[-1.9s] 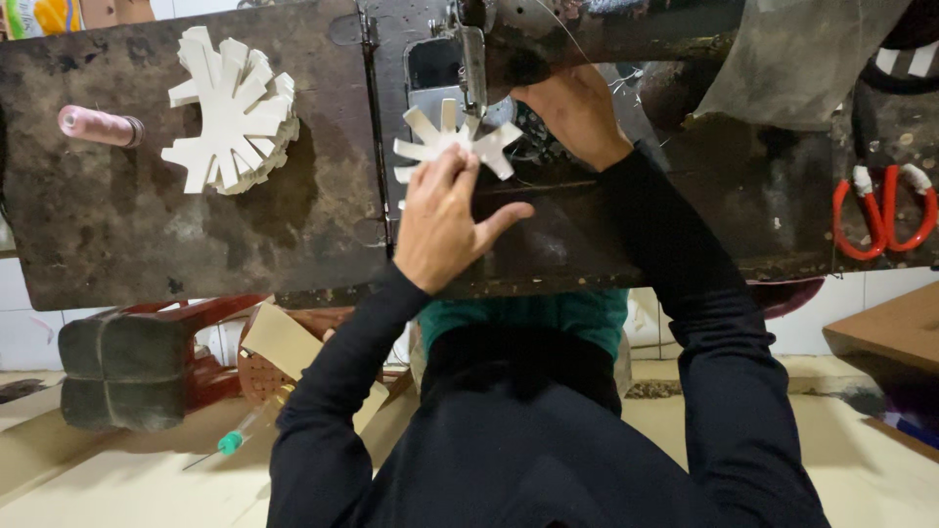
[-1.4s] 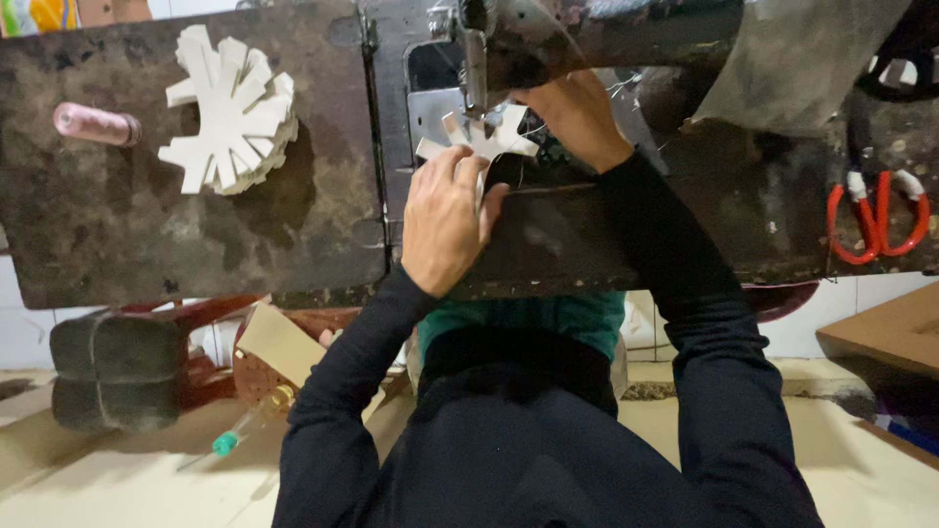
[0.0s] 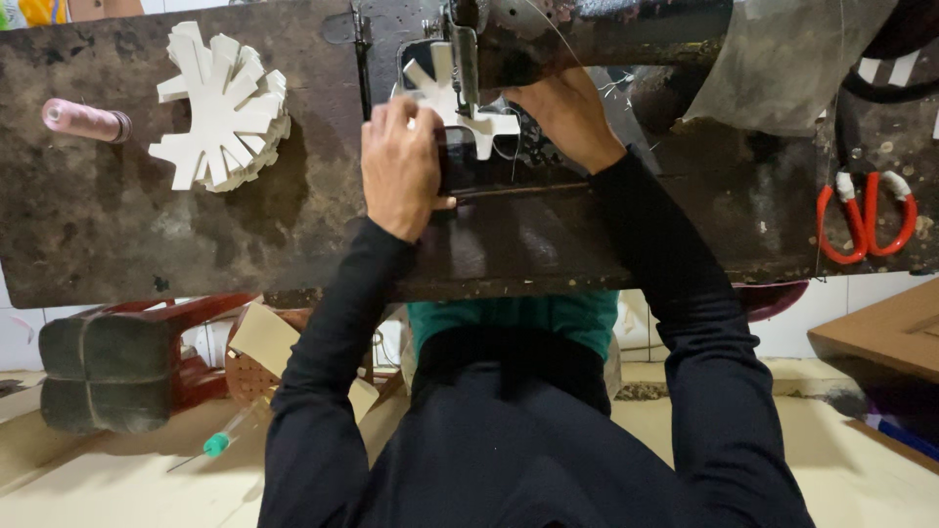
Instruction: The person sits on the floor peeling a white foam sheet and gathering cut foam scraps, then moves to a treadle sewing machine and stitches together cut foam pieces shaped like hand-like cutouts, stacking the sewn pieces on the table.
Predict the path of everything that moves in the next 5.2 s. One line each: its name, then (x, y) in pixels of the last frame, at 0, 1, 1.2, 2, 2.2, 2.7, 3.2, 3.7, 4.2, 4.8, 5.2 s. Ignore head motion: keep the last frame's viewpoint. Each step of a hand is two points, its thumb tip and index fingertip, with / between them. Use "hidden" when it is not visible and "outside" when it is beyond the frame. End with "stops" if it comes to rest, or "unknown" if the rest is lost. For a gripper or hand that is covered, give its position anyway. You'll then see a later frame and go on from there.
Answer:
white fan-shaped foam cutout: (458, 111) (450, 94) (448, 92) (452, 93) (450, 94) (453, 91) (459, 91) (468, 105) (471, 100) (444, 56) (444, 56)
white fan-shaped foam cutout: (214, 110) (214, 110) (214, 110) (214, 110) (214, 110) (214, 110) (214, 110) (214, 110) (214, 110) (214, 110) (193, 76)
left hand: (437, 157)/(431, 129) (454, 154)/(444, 117) (475, 146)/(469, 114) (493, 169)/(493, 160) (494, 174)/(496, 155) (492, 136)/(452, 88) (485, 147)/(456, 93) (468, 138)/(457, 92) (465, 125)/(462, 93) (394, 96)/(367, 50) (197, 64)/(167, 76)
right hand: (506, 94)/(507, 74) (535, 61)/(505, 44) (510, 74)/(501, 43) (503, 84)/(503, 69) (524, 61)/(509, 43) (512, 71)/(505, 51) (514, 72)/(504, 78) (512, 73)/(498, 71) (523, 62)/(499, 60) (522, 72)/(512, 67) (530, 44)/(503, 9)

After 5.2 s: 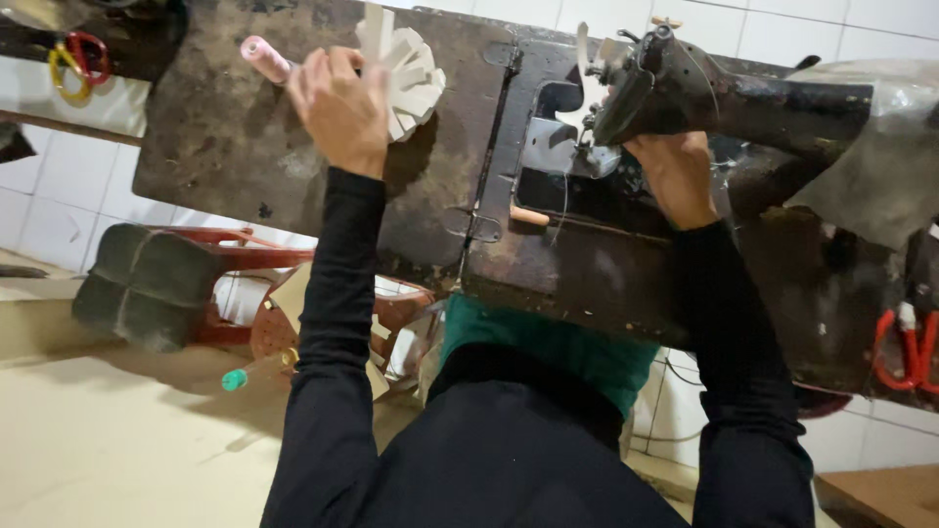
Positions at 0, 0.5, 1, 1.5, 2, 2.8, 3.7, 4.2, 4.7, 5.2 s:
white fan-shaped foam cutout: (587, 97) (587, 97) (587, 97) (587, 97) (587, 97) (587, 97) (587, 97) (587, 97) (587, 97) (680, 50)
white fan-shaped foam cutout: (377, 62) (582, 237) (584, 224) (584, 223) (586, 222) (586, 206) stops
red-handled scissors: (910, 315) (910, 315) (910, 315) (910, 315) (910, 315) (910, 315) (910, 315) (935, 342) (714, 300) (656, 217)
left hand: (381, 54)/(355, 56) (577, 221)/(585, 181) (578, 210)/(581, 176) (581, 211)/(582, 172) (588, 222)/(584, 173) (579, 210)/(578, 171) (655, 266)/(660, 255) (736, 329)/(747, 318) (572, 126)/(571, 103) (605, 76)/(611, 65)
right hand: (657, 120)/(642, 86) (635, 133)/(623, 137) (624, 136)/(620, 120) (652, 130)/(645, 112) (621, 138)/(620, 126) (636, 131)/(620, 122) (766, 313)/(764, 311) (911, 364)/outside (676, 311)/(727, 284) (624, 221)/(671, 215)

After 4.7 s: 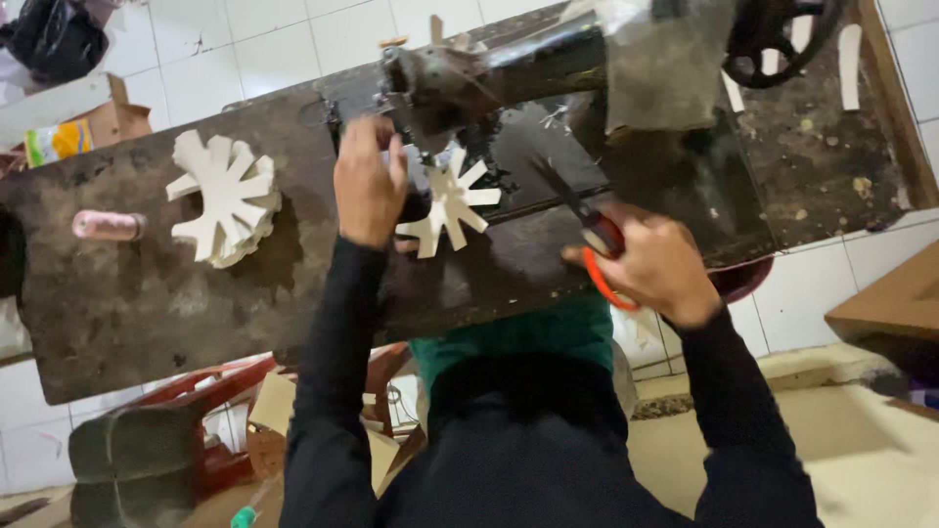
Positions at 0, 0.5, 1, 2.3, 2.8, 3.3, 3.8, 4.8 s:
white fan-shaped foam cutout: (437, 41) (448, 39) (299, 28) (390, 141) (415, 202) (512, 239) (590, 238) (828, 149)
red-handled scissors: (594, 232) (518, 183) (559, 205) (498, 265) (594, 201) (607, 204) stops
left hand: (401, 142)/(387, 125) (405, 86)/(406, 73) (267, 58)/(273, 65) (336, 194)/(332, 193) (349, 232)/(344, 228) (448, 239)/(451, 213) (565, 262)/(563, 235) (660, 285)/(670, 269)
right hand: (570, 257)/(602, 211) (492, 200)/(531, 173) (534, 225)/(557, 187) (488, 303)/(483, 260) (584, 218)/(600, 172) (536, 229)/(537, 235) (620, 262)/(612, 251) (824, 163)/(848, 148)

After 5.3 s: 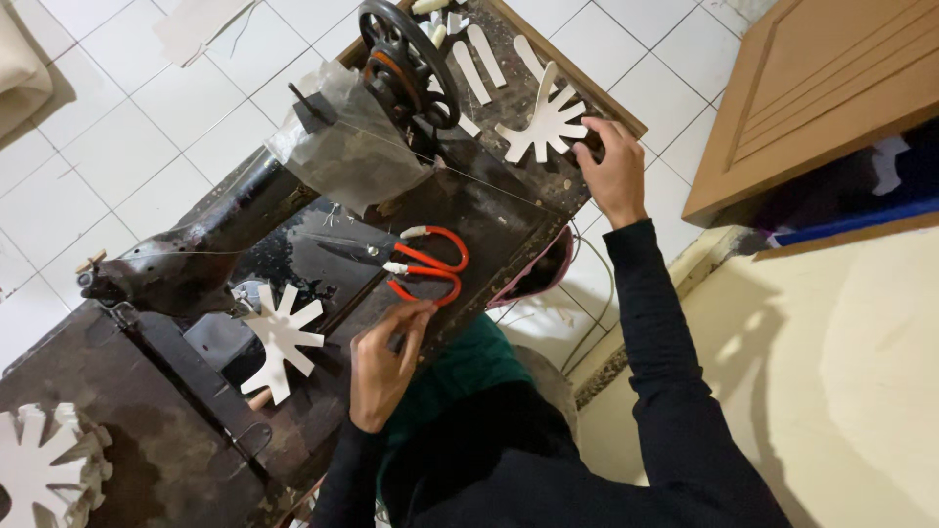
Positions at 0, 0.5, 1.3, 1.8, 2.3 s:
white fan-shaped foam cutout: (279, 336) (279, 336) (275, 333) (283, 314) (283, 316)
left hand: (422, 316)/(423, 301) (454, 299)/(456, 283) (350, 384)/(327, 371) (319, 323)/(284, 307) (320, 329)/(281, 309)
right hand: (578, 144)/(586, 116) (571, 151)/(587, 126) (370, 286)/(349, 261) (265, 271)/(273, 255) (249, 260)/(227, 262)

